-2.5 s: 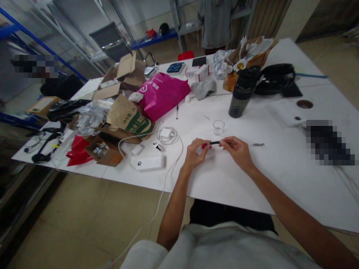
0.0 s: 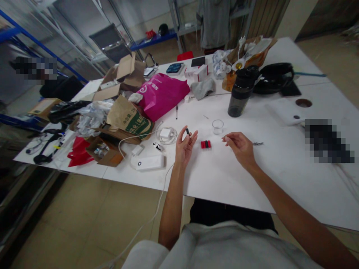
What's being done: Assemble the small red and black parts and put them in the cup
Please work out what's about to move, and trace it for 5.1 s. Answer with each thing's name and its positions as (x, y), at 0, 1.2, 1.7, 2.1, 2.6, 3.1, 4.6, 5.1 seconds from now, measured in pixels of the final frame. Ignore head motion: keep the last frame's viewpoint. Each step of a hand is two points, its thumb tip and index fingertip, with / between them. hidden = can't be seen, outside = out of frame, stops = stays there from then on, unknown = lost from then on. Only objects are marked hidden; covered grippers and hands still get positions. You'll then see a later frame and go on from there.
small black plastic sleeve: (188, 132) (191, 131) (192, 133) (198, 139) (197, 143) (198, 144) (201, 145) (200, 146)
small metal plug: (224, 138) (259, 129) (254, 133) (252, 139) (251, 142) stops
left hand: (190, 134)/(187, 127) (194, 136)/(188, 127) (198, 138)/(191, 127) (204, 144)/(198, 135) (200, 150)/(197, 140) (201, 150)/(199, 140) (204, 152)/(202, 141) (204, 152)/(203, 141)
right hand: (225, 138)/(227, 137) (259, 130)/(260, 126) (255, 134)/(255, 133) (254, 141)/(252, 138) (253, 144)/(251, 139) stops

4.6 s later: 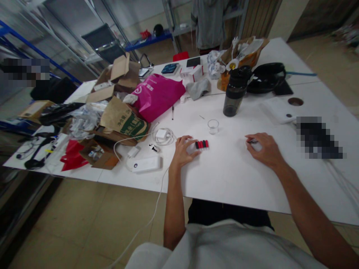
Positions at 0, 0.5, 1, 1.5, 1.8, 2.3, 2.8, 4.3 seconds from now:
right hand: (248, 144)/(245, 139) (248, 144)/(245, 139) (224, 149)/(223, 140) (207, 151)/(205, 139) stops

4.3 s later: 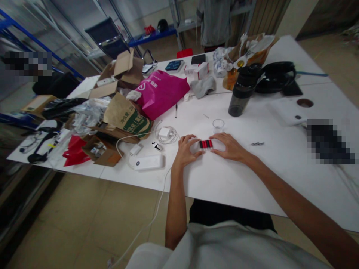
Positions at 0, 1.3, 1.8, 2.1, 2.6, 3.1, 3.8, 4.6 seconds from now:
left hand: (204, 152)/(201, 141) (193, 138)/(194, 135) (194, 138)/(195, 136) (195, 138)/(196, 136) (195, 138)/(196, 136) (195, 138)/(196, 136) (193, 137)/(193, 136) (185, 138)/(184, 136)
right hand: (212, 150)/(208, 140) (259, 146)/(257, 140) (259, 145)/(256, 143) (260, 144)/(257, 144) (263, 145)/(261, 143) (266, 145)/(264, 144) (271, 140)/(271, 137) unknown

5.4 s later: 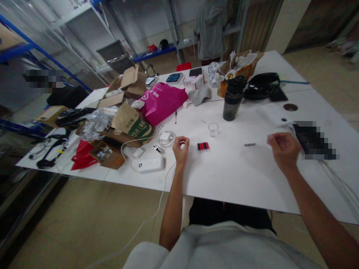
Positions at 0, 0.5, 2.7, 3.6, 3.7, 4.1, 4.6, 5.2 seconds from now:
left hand: (189, 138)/(187, 140) (207, 150)/(198, 152) (178, 125)/(178, 139) (177, 126)/(179, 140) (177, 126)/(179, 140) (179, 126)/(180, 140) (183, 126)/(182, 140) (183, 126)/(182, 141)
right hand: (265, 136)/(272, 137) (221, 150)/(228, 151) (279, 119)/(286, 134) (278, 118)/(287, 135) (278, 118)/(287, 135) (277, 118)/(286, 136) stops

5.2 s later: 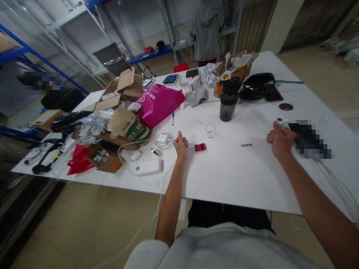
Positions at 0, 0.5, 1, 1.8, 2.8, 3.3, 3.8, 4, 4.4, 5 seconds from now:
small black plastic sleeve: (196, 148) (196, 148) (196, 148) (196, 148) (183, 132) (172, 131) stops
small metal plug: (242, 146) (242, 146) (242, 146) (242, 146) (242, 146) (242, 146) (242, 145) (242, 145) (242, 144) (259, 130)
left hand: (180, 128)/(179, 142) (180, 128)/(179, 143) (182, 128)/(181, 142) (199, 157)/(196, 143) (189, 139)/(181, 128) (179, 134)/(168, 126) (179, 133)/(175, 130) stops

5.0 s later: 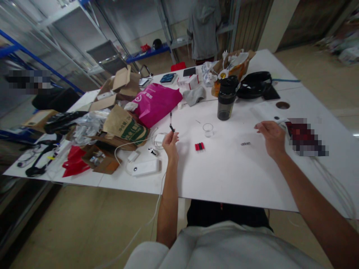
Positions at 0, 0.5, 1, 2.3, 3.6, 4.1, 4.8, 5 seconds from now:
small black plastic sleeve: (172, 129) (181, 130) (200, 133) (216, 145) (214, 144) (214, 147) stops
small metal plug: (256, 129) (253, 128) (241, 130) (221, 144) (221, 142) (220, 145) stops
left hand: (177, 132)/(174, 130) (182, 134)/(181, 130) (197, 138)/(195, 133) (213, 148)/(213, 144) (211, 146)/(212, 144) (210, 145)/(210, 152) (213, 147)/(211, 148) (213, 148)/(212, 147)
right hand: (256, 125)/(259, 125) (254, 126)/(256, 126) (243, 128)/(244, 127) (222, 145)/(221, 144) (221, 146)/(222, 145) (220, 147)/(221, 146) (221, 146)/(222, 148) (221, 146)/(222, 148)

